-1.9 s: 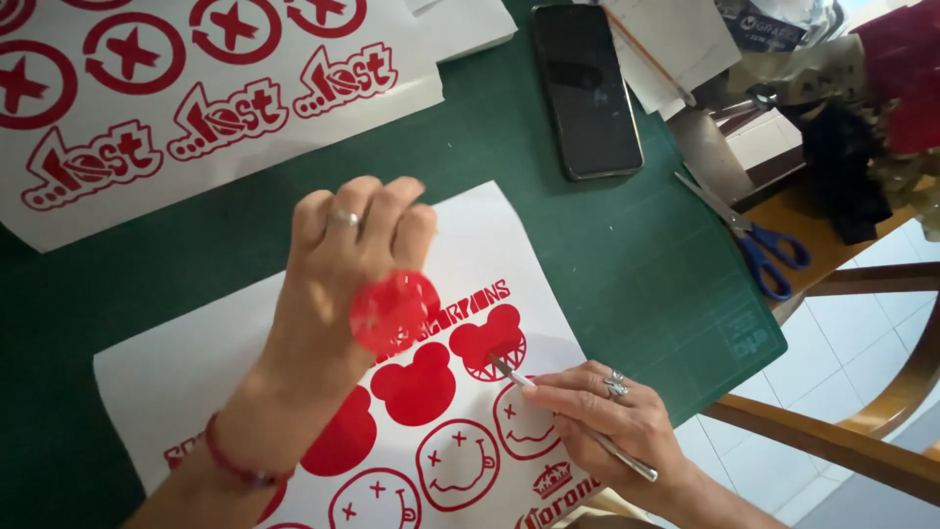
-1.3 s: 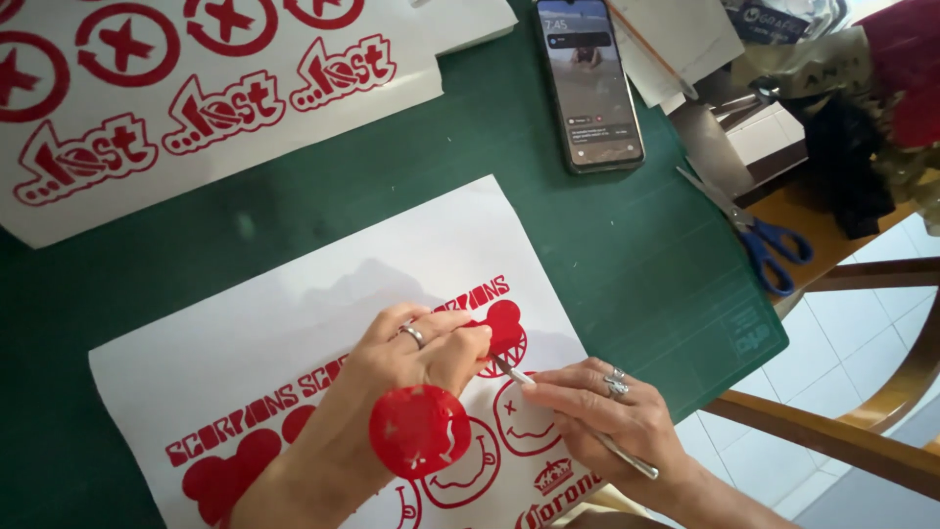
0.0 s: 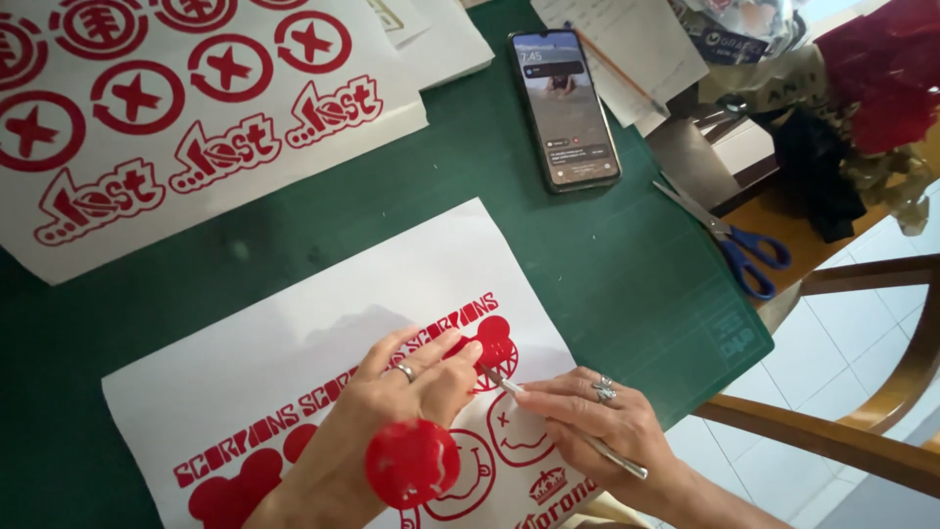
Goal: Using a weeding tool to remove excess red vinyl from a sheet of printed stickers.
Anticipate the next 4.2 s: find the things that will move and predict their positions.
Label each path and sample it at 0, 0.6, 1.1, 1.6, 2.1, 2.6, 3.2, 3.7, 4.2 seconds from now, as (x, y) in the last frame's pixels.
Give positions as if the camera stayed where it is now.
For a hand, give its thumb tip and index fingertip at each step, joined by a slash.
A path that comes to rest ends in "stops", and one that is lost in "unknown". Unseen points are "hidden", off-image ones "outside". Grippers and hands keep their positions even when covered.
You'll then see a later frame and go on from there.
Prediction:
round red vinyl cutout with smiley holes: (411, 463) (393, 451) (396, 457) (400, 456) (396, 450) (410, 432) (410, 405) (386, 449) (385, 449)
left hand: (470, 400)/(472, 377) (459, 393)/(467, 354) (470, 401)/(471, 366) (473, 399)/(472, 368) (469, 408)/(471, 364) (471, 374)/(474, 363) (458, 349)/(457, 356) (440, 398)/(454, 359) (464, 417)/(471, 339)
right hand: (554, 422)/(525, 394) (558, 419)/(526, 402) (562, 422)/(524, 399) (551, 442)/(523, 412) (561, 429)/(523, 405) (551, 434)/(520, 403) (554, 449)/(529, 413) (550, 442)/(529, 409) (545, 426)/(530, 401)

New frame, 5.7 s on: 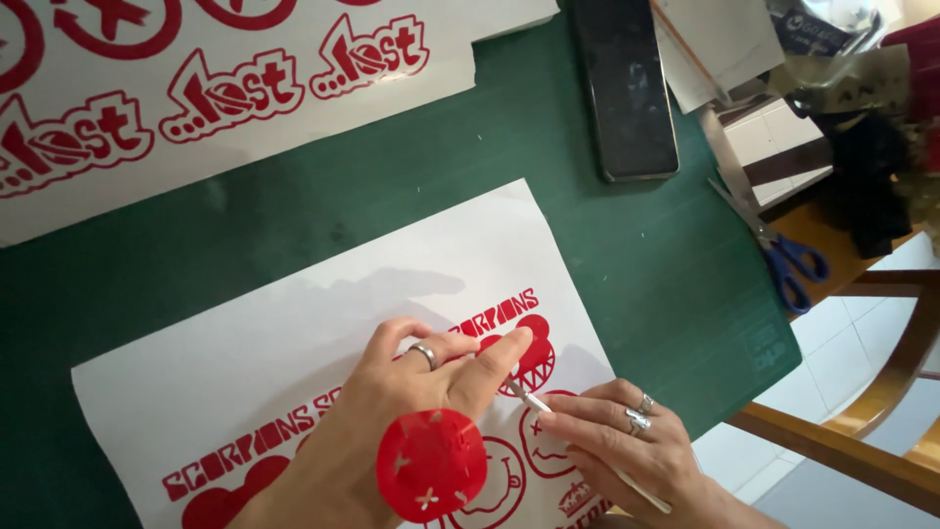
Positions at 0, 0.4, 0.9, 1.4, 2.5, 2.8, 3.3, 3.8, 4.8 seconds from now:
silver craft knife: (587, 445) (606, 451) (627, 441) (620, 430) (618, 430) (620, 433) (621, 435) (619, 434) (612, 429)
round red vinyl cutout with smiley holes: (432, 464) (450, 455) (431, 435) (447, 443) (459, 429) (464, 423) stops
left hand: (495, 402)/(521, 337) (522, 370)/(543, 337) (497, 384)/(519, 320) (493, 368)/(505, 356) (491, 376)/(512, 367) (494, 364)/(517, 357) (496, 364)/(515, 355) (494, 373)/(517, 361) (492, 365)/(506, 369)
right hand: (577, 447)/(548, 413) (588, 451)/(566, 425) (620, 433)/(585, 414) (619, 415)/(582, 412) (613, 430)/(578, 403) (610, 430)/(581, 402) (594, 428)/(575, 405) (601, 423)/(577, 402) (602, 426)/(572, 400)

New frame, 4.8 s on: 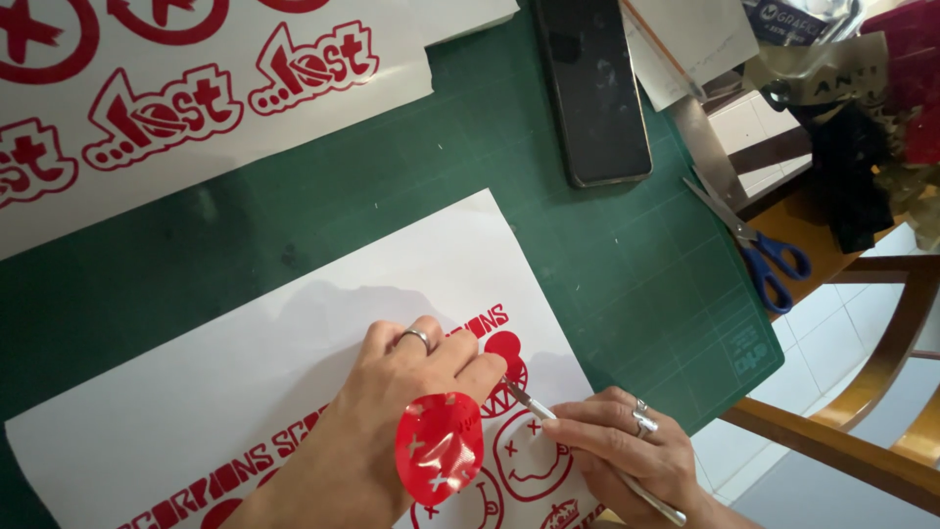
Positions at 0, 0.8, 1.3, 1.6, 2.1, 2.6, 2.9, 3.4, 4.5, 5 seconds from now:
silver craft knife: (592, 450) (600, 455) (593, 451) (595, 449) (612, 453) (610, 454) (609, 452) stops
round red vinyl cutout with smiley holes: (439, 447) (430, 443) (433, 444) (435, 444) (437, 422) (429, 433) (431, 432) (453, 432) (448, 429) (445, 423)
left hand: (466, 388)/(482, 391) (459, 402)/(485, 385) (459, 424)/(498, 372) (472, 422)/(489, 386) (465, 365)/(479, 388) (479, 383)/(488, 387) (478, 381)/(489, 382) (493, 384)/(502, 394) (494, 382)/(504, 389) (504, 391)/(506, 382)
right hand: (582, 447)/(551, 420) (584, 440)/(556, 428) (571, 455)/(552, 417) (579, 452)/(555, 416) (606, 458)/(573, 425) (600, 433)/(563, 430) (602, 428)/(563, 426) (600, 435)/(564, 420) (603, 432)/(568, 417) (605, 435)/(561, 422)

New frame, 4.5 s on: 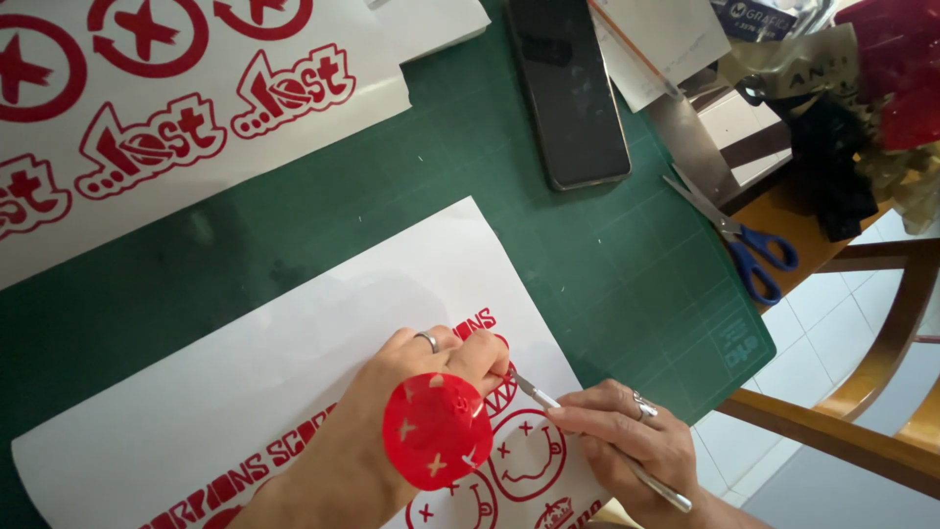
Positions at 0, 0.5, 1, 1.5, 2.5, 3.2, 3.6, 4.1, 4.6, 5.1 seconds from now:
silver craft knife: (599, 441) (594, 442) (593, 434) (619, 422) (772, 403) (760, 370) (800, 375) (780, 355) (778, 348) (783, 366)
round red vinyl cutout with smiley holes: (436, 431) (432, 424) (424, 427) (422, 408) (479, 269) (582, 288) (586, 295) (600, 298) (577, 265) (597, 285)
small red vinyl scrap: (507, 370) (505, 370) (506, 366) (496, 348) (599, 271) (690, 314) (688, 299) (710, 297) (709, 301) (707, 311)
left hand: (480, 382)/(490, 388) (489, 391)/(492, 381) (491, 367)/(494, 380) (462, 350)/(476, 368) (601, 283)/(607, 274) (691, 313)/(708, 295) (696, 296)/(695, 246) (720, 307)/(715, 239) (676, 266)/(674, 211) (710, 292)/(708, 218)
right hand: (593, 427)/(558, 414) (593, 430)/(551, 419) (584, 447)/(558, 411) (619, 440)/(585, 406) (772, 444)/(718, 357) (739, 317)/(738, 305) (733, 338)/(729, 327) (714, 311)/(759, 285) (722, 302)/(730, 296) (720, 325)/(725, 312)

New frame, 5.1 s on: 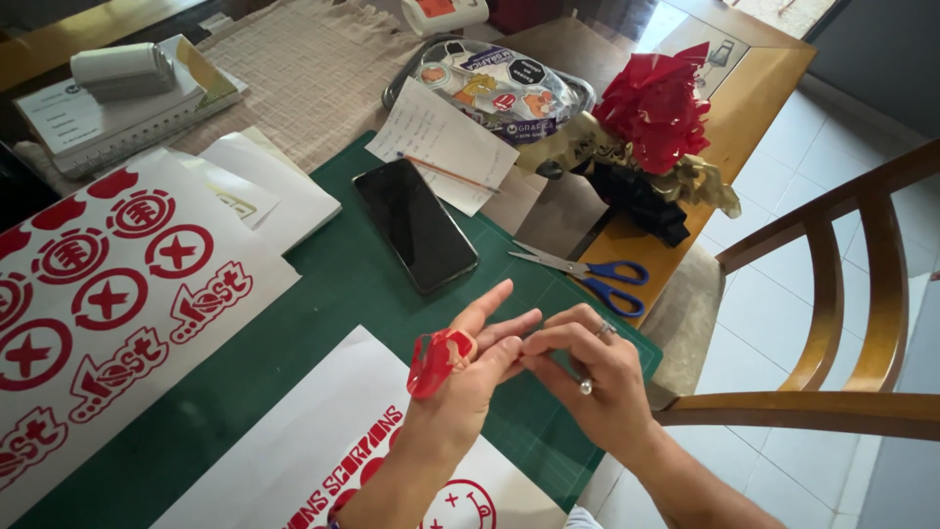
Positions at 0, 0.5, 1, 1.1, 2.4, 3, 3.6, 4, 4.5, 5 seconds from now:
silver craft knife: (582, 373) (580, 375) (624, 365) (685, 261) (538, 431) (488, 486) (505, 482) (515, 474) (500, 494) (502, 489)
white sheet with red Scorpions, bear and smiley stickers: (326, 492) (326, 492) (326, 492) (326, 492) (326, 492) (326, 492) outside outside outside outside
round red vinyl cutout with smiley holes: (439, 361) (451, 379) (457, 398) (453, 407) outside outside outside outside outside (321, 527)
left hand: (514, 337)/(510, 282) (521, 340)/(511, 280) (527, 362)/(511, 287) (523, 371)/(509, 297) (412, 515)/(381, 428) outside/(369, 433) (407, 528)/(336, 425) (392, 498)/(339, 420) (344, 472)/(326, 408) (337, 454)/(328, 400)
right hand: (528, 359)/(525, 349) (523, 362)/(523, 356) (587, 324)/(578, 318) (657, 223)/(648, 220) (595, 439)/(538, 424) (479, 491)/(475, 483) (498, 465)/(481, 480) (506, 458)/(489, 475) (484, 498)/(478, 480) (486, 506)/(477, 477)

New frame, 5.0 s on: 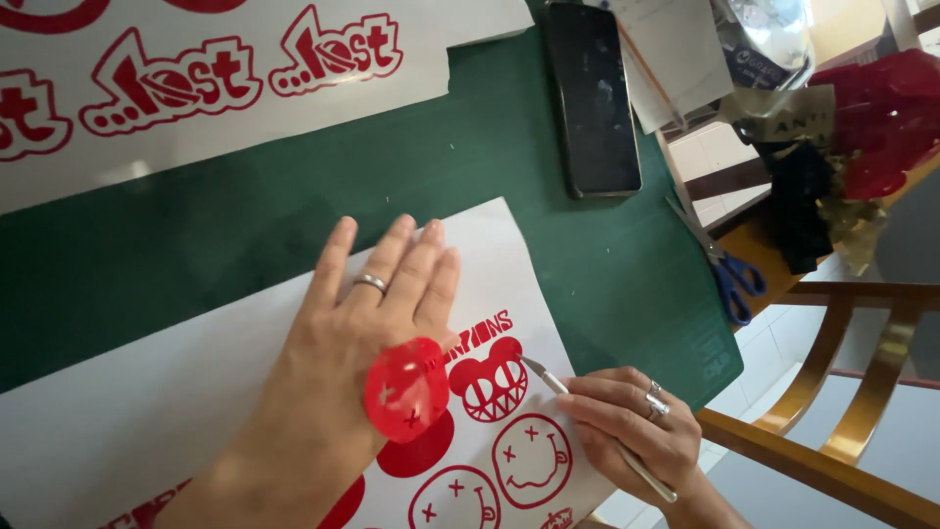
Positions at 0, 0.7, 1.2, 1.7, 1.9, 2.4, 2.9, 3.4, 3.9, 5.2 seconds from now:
silver craft knife: (598, 428) (595, 429) (597, 439) (605, 441) (604, 438) (606, 432) (596, 446) (604, 440) (590, 445) (584, 441)
round red vinyl cutout with smiley holes: (405, 389) (446, 446) (454, 441) (439, 443) (444, 439) (408, 417) (404, 421) (411, 424) (425, 404) (432, 408)
left hand: (445, 318)/(455, 252) (477, 381)/(509, 325) (464, 388)/(505, 368) (474, 380)/(502, 361) (480, 369)/(501, 358) (468, 366)/(498, 278) (426, 361)/(469, 266) (432, 367)/(480, 270) (433, 331)/(488, 254) (445, 323)/(497, 255)
right hand: (570, 435)/(569, 403) (578, 431)/(563, 404) (571, 446)/(565, 411) (594, 433)/(571, 415) (593, 430)/(571, 410) (601, 426)/(573, 408) (577, 450)/(559, 421) (597, 432)/(570, 419) (590, 447)/(560, 421) (569, 451)/(553, 415)

